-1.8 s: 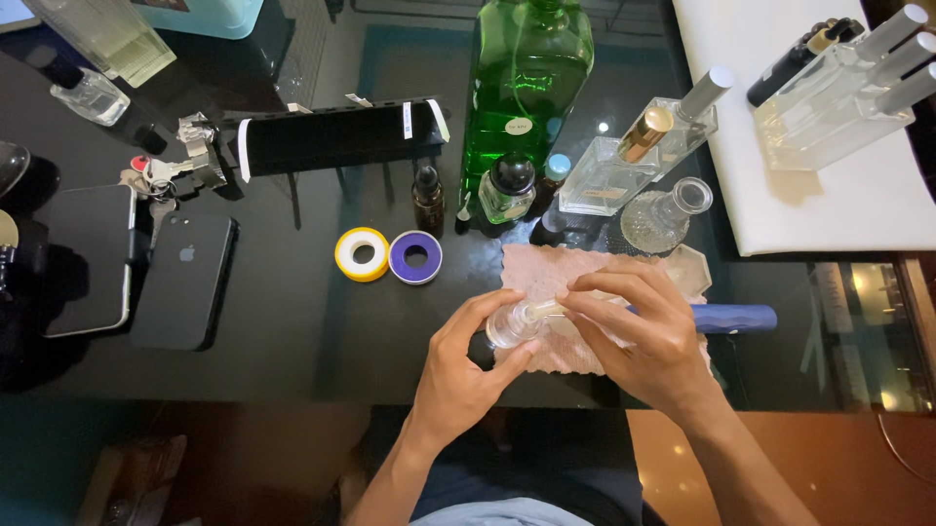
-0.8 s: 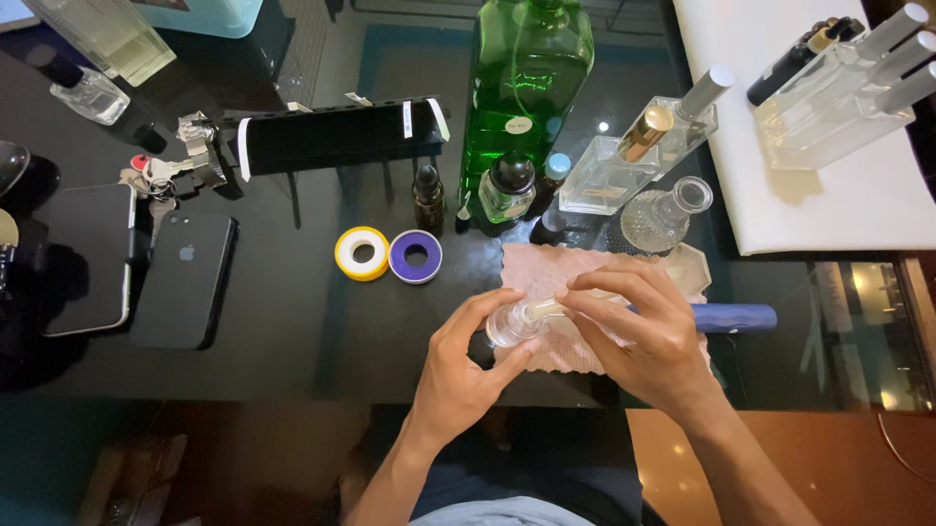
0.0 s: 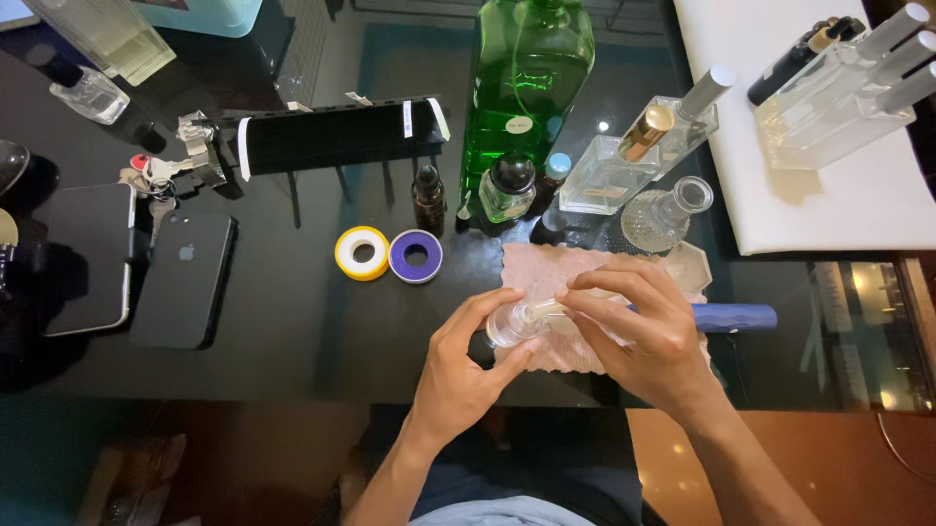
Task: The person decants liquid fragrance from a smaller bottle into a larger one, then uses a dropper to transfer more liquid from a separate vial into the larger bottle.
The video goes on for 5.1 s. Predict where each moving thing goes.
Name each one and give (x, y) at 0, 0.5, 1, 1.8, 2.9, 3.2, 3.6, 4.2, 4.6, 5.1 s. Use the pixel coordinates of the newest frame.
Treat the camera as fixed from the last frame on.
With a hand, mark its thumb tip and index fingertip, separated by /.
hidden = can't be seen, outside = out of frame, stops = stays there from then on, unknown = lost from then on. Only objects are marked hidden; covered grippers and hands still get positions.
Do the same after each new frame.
clear graduated cylinder with hexagonal base: (614, 293) (614, 293) (614, 293) (616, 292) (616, 293) (616, 292) (617, 291) (618, 289) (621, 289) (629, 276)

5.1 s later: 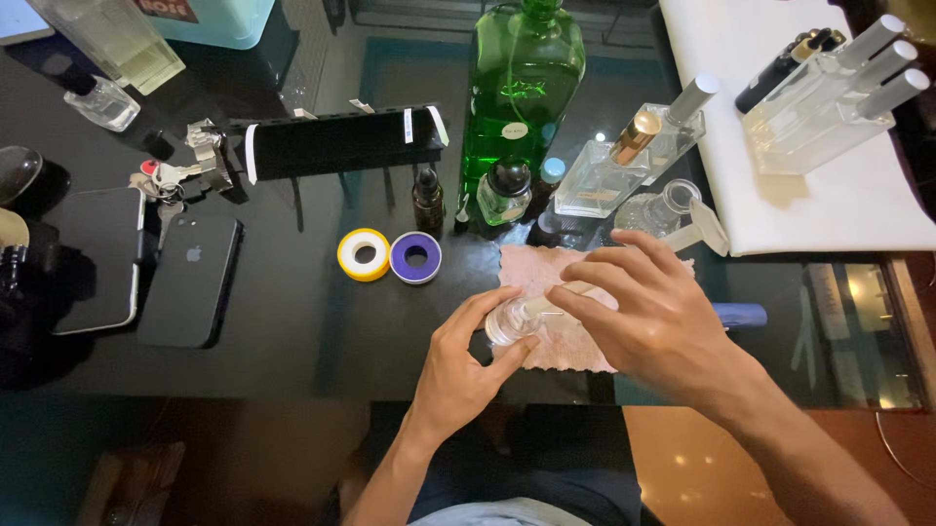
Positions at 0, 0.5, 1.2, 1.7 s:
clear graduated cylinder with hexagonal base: (620, 270) (611, 252) (496, 229) (473, 225)
right hand: (573, 293)/(556, 294) (558, 305)/(541, 297) (499, 224)/(514, 198) (509, 249)/(519, 206)

